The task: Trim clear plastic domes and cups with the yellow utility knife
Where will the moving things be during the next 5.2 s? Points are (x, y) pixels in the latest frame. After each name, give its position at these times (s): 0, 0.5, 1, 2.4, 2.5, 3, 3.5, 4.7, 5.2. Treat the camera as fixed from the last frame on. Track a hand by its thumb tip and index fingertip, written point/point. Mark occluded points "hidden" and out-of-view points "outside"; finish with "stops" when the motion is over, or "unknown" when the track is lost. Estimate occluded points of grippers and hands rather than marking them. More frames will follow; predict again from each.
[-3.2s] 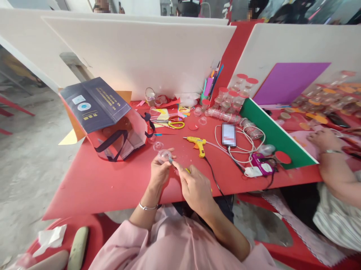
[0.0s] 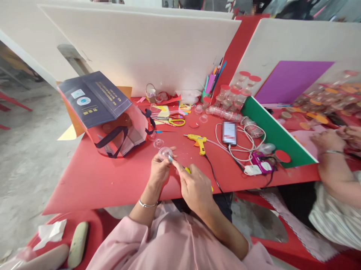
right hand: (182, 174)/(174, 160) (183, 174)/(174, 161) (183, 175)/(175, 160) (183, 175)/(174, 161) (183, 175)/(174, 161) (183, 174)/(175, 160) (186, 173)/(177, 160) (187, 176)/(178, 160) (188, 172)/(181, 158)

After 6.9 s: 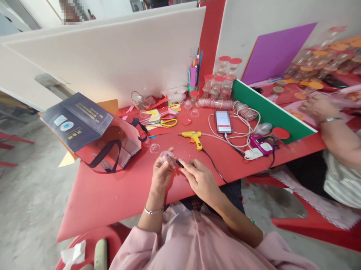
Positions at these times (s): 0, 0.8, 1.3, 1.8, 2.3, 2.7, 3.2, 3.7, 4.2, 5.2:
clear plastic dome: (166, 157) (177, 153) stops
yellow utility knife: (188, 170) (198, 164) (199, 166) (202, 167) stops
left hand: (169, 162)/(170, 156) (182, 157)/(177, 146) (183, 162)/(179, 146) (182, 163)/(178, 148) (183, 163)/(178, 149) (184, 162)/(178, 148) (185, 162)/(178, 152) (184, 161)/(179, 154) (186, 162)/(176, 148) (185, 163)/(176, 152)
right hand: (184, 171)/(178, 159) (192, 167)/(187, 156) (194, 167)/(189, 155) (195, 171)/(189, 159) (195, 170)/(187, 160) (198, 171)/(186, 160) (196, 171)/(185, 160) stops

